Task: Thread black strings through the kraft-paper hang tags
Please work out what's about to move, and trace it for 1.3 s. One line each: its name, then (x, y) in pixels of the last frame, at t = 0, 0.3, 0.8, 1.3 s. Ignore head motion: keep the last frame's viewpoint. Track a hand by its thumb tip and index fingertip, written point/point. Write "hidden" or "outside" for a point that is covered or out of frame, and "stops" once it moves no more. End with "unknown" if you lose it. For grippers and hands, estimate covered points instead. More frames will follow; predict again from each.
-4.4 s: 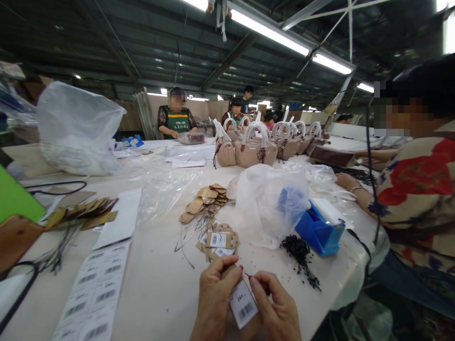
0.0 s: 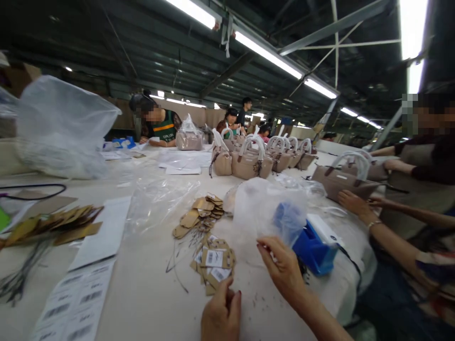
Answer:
right hand: (261, 248)/(256, 247) (308, 292)/(308, 290) unknown

